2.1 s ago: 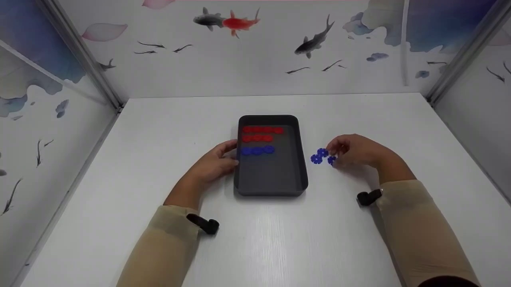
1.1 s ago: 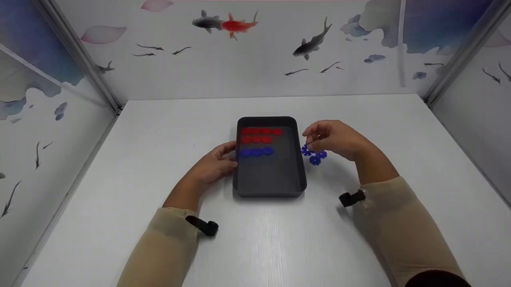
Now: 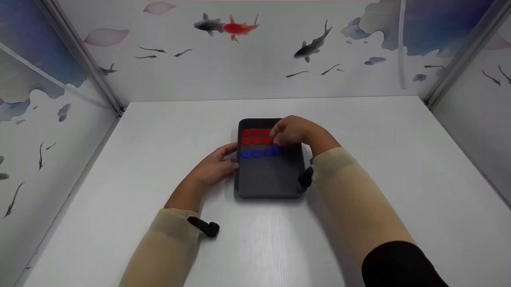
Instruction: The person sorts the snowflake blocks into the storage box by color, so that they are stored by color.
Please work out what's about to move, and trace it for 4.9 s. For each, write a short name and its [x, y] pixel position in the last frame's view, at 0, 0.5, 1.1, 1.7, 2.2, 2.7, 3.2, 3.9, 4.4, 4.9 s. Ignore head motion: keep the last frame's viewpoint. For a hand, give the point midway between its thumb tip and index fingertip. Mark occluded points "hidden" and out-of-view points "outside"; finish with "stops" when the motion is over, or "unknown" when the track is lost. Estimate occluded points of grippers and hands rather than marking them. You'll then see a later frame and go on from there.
blue snowflake block: [321, 155] [321, 155] [321, 155] [321, 155] [321, 155] [321, 154] [323, 156] [321, 155] [302, 149] [260, 137]
right hand: [277, 141] [276, 143] [287, 137] [316, 145] [324, 149] [324, 154] [326, 156] [323, 149] [305, 143] [263, 131]

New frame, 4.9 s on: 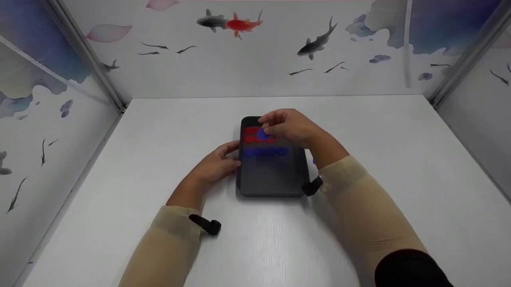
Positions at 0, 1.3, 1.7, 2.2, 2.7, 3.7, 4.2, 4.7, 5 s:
blue snowflake block: [263, 135] [247, 160] stops
right hand: [266, 129] [251, 149] [250, 134] [279, 122] [315, 127] [319, 154] [320, 162] stops

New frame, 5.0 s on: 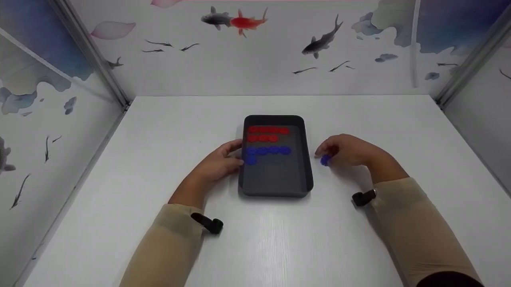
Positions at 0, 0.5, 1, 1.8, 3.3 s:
blue snowflake block: [326, 159] [322, 154] [297, 145] [264, 143] [263, 160]
right hand: [328, 161] [325, 152] [299, 140] [264, 135] [270, 134]

